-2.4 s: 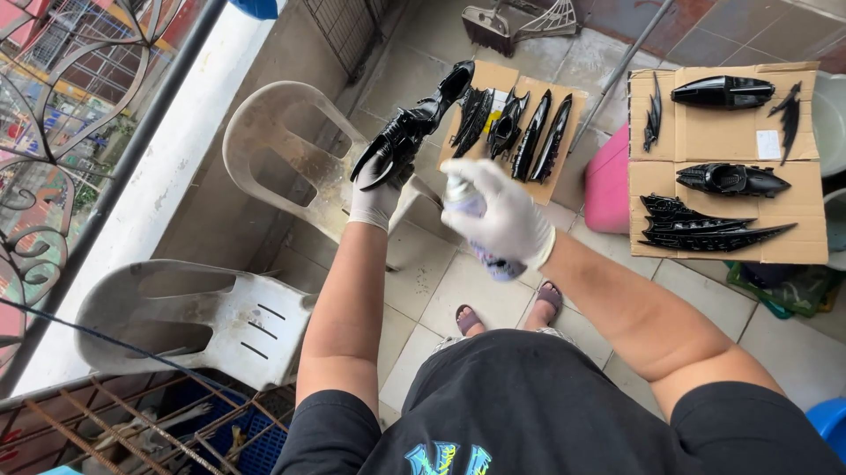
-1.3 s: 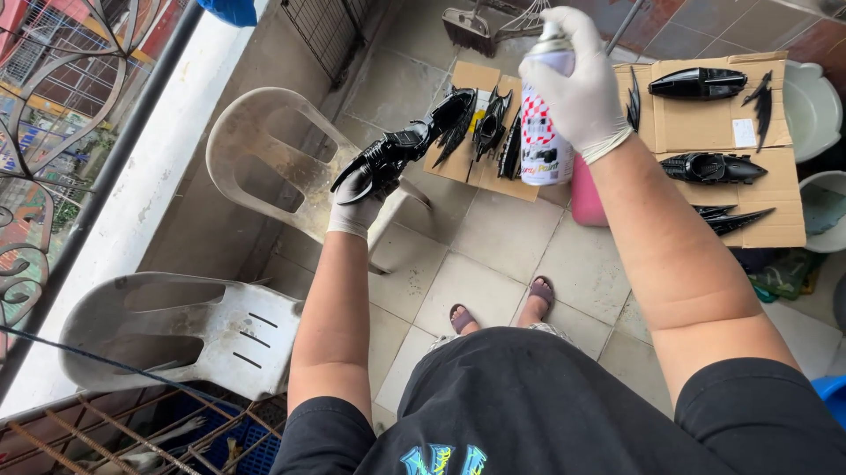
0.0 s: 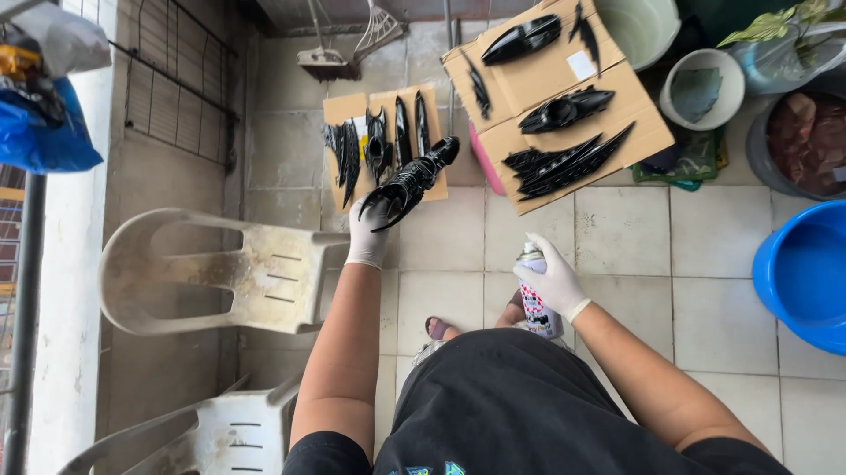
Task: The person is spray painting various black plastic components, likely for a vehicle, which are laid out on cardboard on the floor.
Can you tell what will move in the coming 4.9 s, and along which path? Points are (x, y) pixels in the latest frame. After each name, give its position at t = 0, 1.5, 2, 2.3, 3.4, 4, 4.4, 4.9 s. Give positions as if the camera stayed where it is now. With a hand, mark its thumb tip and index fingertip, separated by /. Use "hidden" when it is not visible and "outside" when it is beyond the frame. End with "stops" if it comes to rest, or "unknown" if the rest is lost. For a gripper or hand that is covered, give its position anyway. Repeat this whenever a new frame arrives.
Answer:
spray paint can: (538, 293) (600, 234) (599, 225) (601, 225) (603, 222) (604, 221) (603, 220) (605, 227)
glossy black body part with pincer prongs: (411, 182) (543, 67) (533, 75) (533, 74) (545, 71) stops
left hand: (389, 183)/(388, 186) (526, 80)/(528, 82) (512, 89)/(517, 86) (508, 93)/(516, 89) (496, 86)/(498, 96) (485, 78)/(488, 82) (501, 94)/(496, 97) (497, 113)/(496, 114)
right hand: (513, 269)/(529, 234) (613, 206)/(641, 208) (611, 199)/(638, 198) (613, 198)/(639, 198) (612, 198)/(637, 195) (614, 197)/(640, 193) (606, 196)/(637, 189) (609, 206)/(641, 199)

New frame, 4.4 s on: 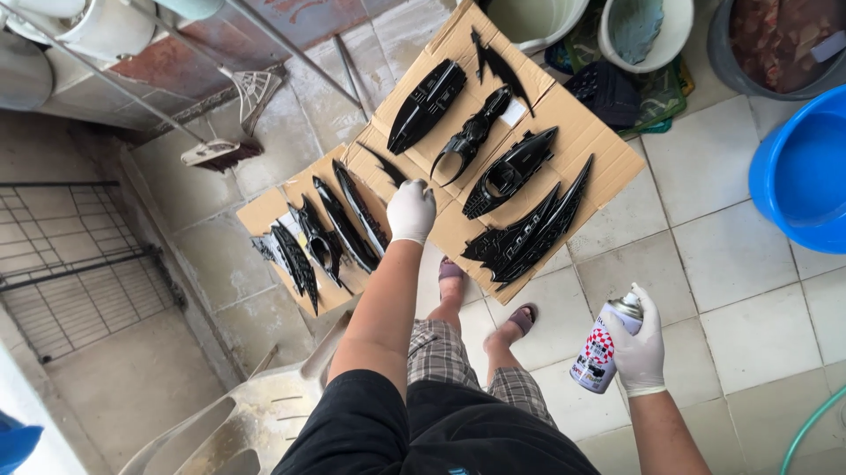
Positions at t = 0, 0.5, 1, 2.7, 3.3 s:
spray paint can: (605, 343) (610, 350) (611, 352) (759, 449) outside
left hand: (430, 191)/(426, 191) (434, 196)/(432, 194) (432, 190)/(434, 193) (451, 336)/(442, 348) (735, 407)/(705, 384)
right hand: (600, 313)/(630, 286) (606, 322)/(638, 296) (603, 324)/(637, 297) (779, 425)/(806, 395) outside

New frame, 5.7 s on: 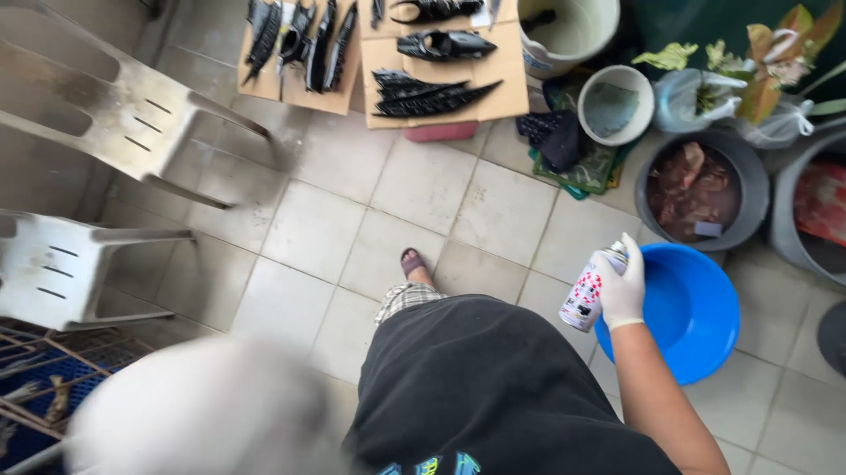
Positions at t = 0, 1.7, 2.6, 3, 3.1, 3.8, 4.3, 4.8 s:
spray paint can: (591, 288) (680, 12) (632, 7) (505, 37) (486, 44) (470, 93) (443, 109) (448, 107)
left hand: (434, 191)/(430, 195) (322, 223)/(322, 230) (336, 188)/(334, 193) (280, 218)/(283, 224) (269, 227)/(272, 233) (277, 229)/(281, 234) (284, 223)/(288, 227) (288, 220)/(289, 225)
right hand: (592, 254)/(620, 233) outside outside outside outside (487, 30)/(517, 13) (469, 70)/(485, 40) (475, 59)/(492, 42)

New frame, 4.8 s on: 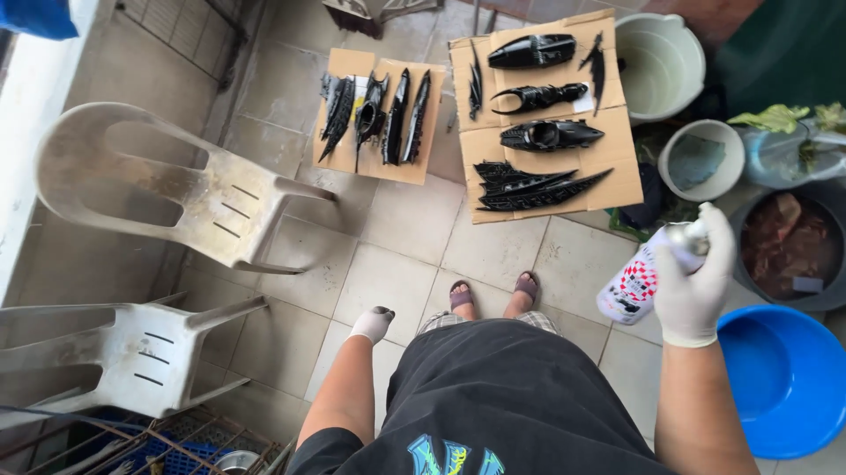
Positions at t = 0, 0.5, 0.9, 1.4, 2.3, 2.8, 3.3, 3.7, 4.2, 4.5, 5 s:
spray paint can: (650, 273) (624, 264) (692, 256) (793, 278) (810, 260) (785, 207) (745, 198) (683, 204) (668, 196) (671, 196) (677, 194)
left hand: (392, 313)/(389, 314) (388, 323)/(385, 323) (388, 315)/(385, 316) (384, 315)/(382, 316) (439, 359)/(430, 376) (457, 347)/(453, 348) (463, 145)/(460, 139) (458, 116)/(459, 118) (460, 124)/(463, 129) (459, 128)/(461, 133) (457, 125)/(458, 125)
right hand: (696, 236)/(705, 209) (670, 228)/(663, 197) (752, 243)/(721, 208) (833, 238)/(823, 215) outside outside/(827, 130) (769, 150)/(786, 120) (723, 168)/(738, 153) (721, 155)/(721, 151) (722, 157)/(723, 155) (730, 156)/(728, 154)

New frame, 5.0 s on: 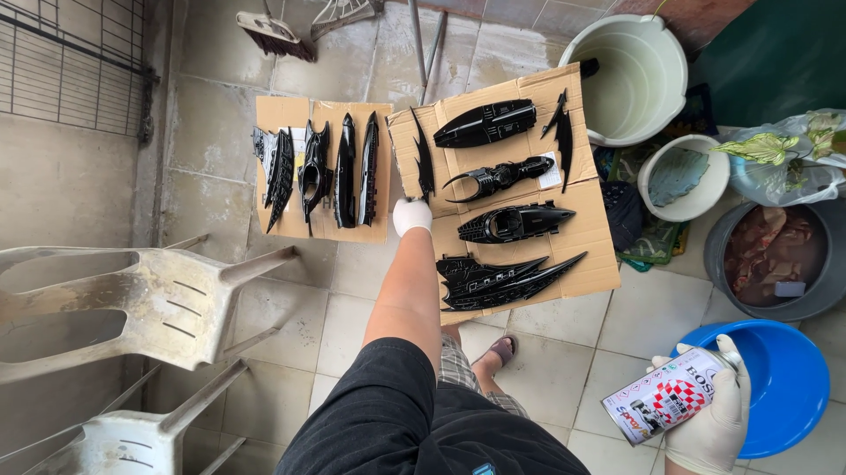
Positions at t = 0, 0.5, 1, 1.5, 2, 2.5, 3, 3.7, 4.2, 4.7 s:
spray paint can: (665, 393) (665, 388) (654, 382) (651, 387) (616, 393) outside outside outside outside outside
black bat-wing fin: (424, 160) (422, 164) (421, 169) (422, 173) (374, 215) outside outside outside outside outside
left hand: (416, 207)/(418, 202) (423, 207)/(423, 204) (418, 213)/(418, 208) (416, 214)/(418, 210) (392, 279)/(395, 276) outside outside outside outside outside
right hand: (727, 366)/(723, 341) (728, 357)/(723, 334) (709, 352)/(708, 326) (706, 354)/(705, 328) (660, 361)/(643, 330) outside/(720, 442) outside outside outside outside

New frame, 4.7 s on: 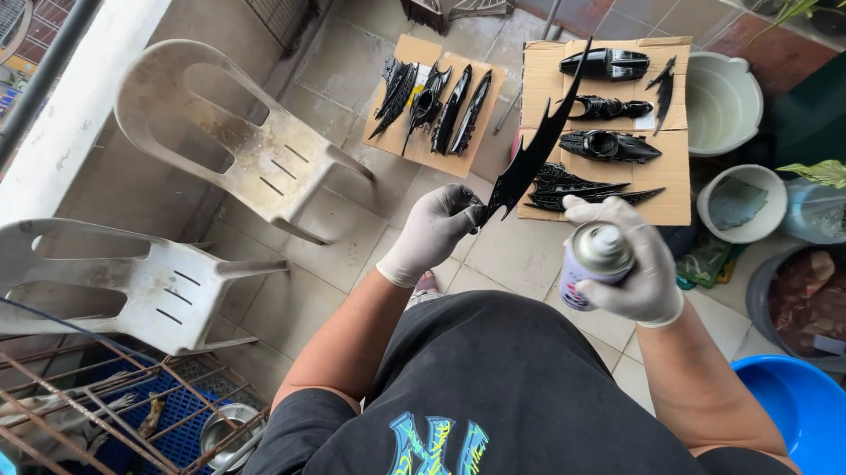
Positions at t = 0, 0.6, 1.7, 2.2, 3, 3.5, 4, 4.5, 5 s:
spray paint can: (594, 264) (572, 261) (638, 229) (666, 212) (673, 197) (666, 190) (651, 205) (661, 254) (609, 255)
black bat-wing fin: (531, 156) (562, 165) (569, 178) (578, 210) (572, 167) (562, 149) (542, 126) (467, 109) (450, 95)
left hand: (479, 213)/(482, 211) (492, 226)/(495, 223) (506, 257)/(518, 253) (507, 259)/(519, 263) (483, 220)/(492, 201) (486, 185)/(486, 173) (465, 164)/(467, 164) (415, 153)/(415, 152) (403, 154)/(402, 155)
right hand: (575, 284)/(592, 201) (545, 277)/(560, 229) (700, 210)/(685, 126) (741, 186)/(714, 138) (728, 187)/(763, 117) (715, 184)/(764, 121) (685, 197)/(734, 131) (717, 231)/(717, 201) (659, 195)/(660, 186)

